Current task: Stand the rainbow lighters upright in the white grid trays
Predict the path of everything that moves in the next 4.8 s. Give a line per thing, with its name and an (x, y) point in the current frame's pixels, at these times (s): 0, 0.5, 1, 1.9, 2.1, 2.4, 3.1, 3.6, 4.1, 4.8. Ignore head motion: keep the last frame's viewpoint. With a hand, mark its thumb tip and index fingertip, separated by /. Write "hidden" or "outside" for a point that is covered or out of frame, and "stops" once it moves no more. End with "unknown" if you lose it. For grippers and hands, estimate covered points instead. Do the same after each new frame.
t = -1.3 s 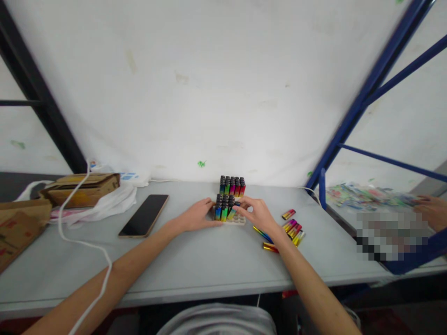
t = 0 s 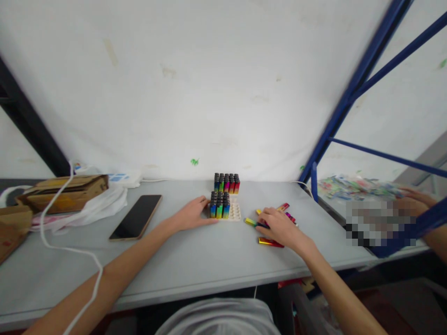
blue and gold lighter: (254, 223) (252, 190) (239, 189) (233, 204) (231, 203) (230, 202) (230, 202) (230, 202) (230, 202) hidden
red and gold lighter: (271, 243) (271, 243) (271, 243) (271, 243) (271, 243) (271, 243) (266, 210) (245, 190) (243, 197) (235, 206)
left hand: (219, 221)/(211, 211) (216, 223)/(211, 211) (211, 227)/(209, 214) stops
right hand: (258, 227)/(260, 226) (252, 182)/(250, 188) (233, 187)/(237, 198) (231, 197)/(236, 206) (227, 205)/(232, 210) (239, 203)/(238, 203) (268, 213)/(263, 213) (245, 180)/(242, 190) (236, 195)/(243, 205) (232, 198)/(238, 208)

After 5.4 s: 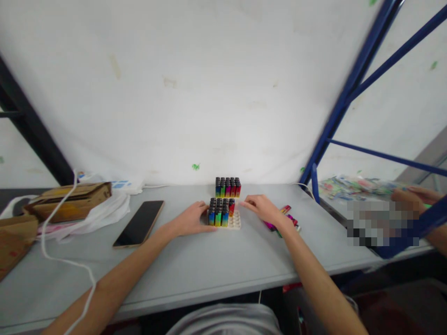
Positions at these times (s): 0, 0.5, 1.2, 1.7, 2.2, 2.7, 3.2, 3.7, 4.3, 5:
magenta and gold lighter: (270, 225) (261, 219) (246, 187) (243, 197) (242, 198) (234, 211) stops
green and gold lighter: (277, 227) (277, 227) (277, 227) (277, 227) (277, 227) (278, 227) (278, 228) (279, 228) (256, 189) (244, 199)
right hand: (241, 203)/(246, 210) (262, 222)/(265, 222) (246, 179)/(242, 187) (242, 186)/(245, 203) (243, 187)/(240, 203) (231, 205)/(232, 205) (231, 210)/(239, 213) (273, 223)/(275, 221) (255, 182)/(260, 189) (241, 192)/(241, 198)

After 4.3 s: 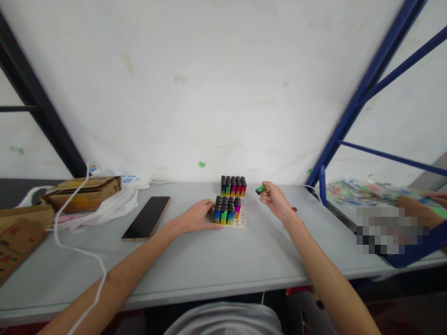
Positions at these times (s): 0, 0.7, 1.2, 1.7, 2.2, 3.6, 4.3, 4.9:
green and gold lighter: (262, 189) (250, 199) (252, 202) (254, 202) (252, 199) (237, 213) stops
red and gold lighter: (291, 212) (291, 212) (291, 212) (291, 212) (291, 212) (291, 212) (277, 208) (275, 210)
magenta and gold lighter: (297, 227) (297, 227) (297, 227) (297, 227) (297, 227) (297, 227) (297, 227) (291, 218)
right hand: (261, 181)/(266, 189) (246, 191)/(246, 197) (245, 201)/(249, 211) (245, 198)/(251, 210) (245, 198)/(245, 205) (295, 207)/(290, 204) (282, 208)/(279, 204) (282, 224)/(286, 207)

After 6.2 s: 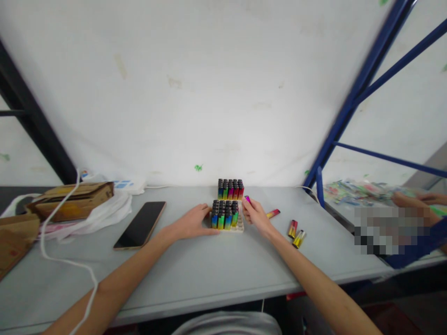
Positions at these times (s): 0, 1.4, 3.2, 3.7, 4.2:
magenta and gold lighter: (249, 201) (240, 220) (235, 221) stops
silver and gold lighter: (300, 239) (300, 239) (254, 192) (248, 200) (243, 207)
right hand: (242, 198)/(246, 208) (235, 219)/(240, 225) (250, 188)/(254, 201) unknown

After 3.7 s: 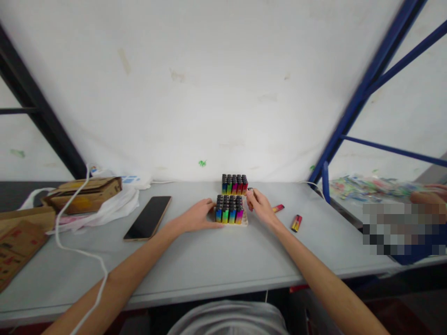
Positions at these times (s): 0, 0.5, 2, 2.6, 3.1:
red and gold lighter: (278, 208) (278, 208) (258, 196) stops
silver and gold lighter: (252, 194) (246, 202) stops

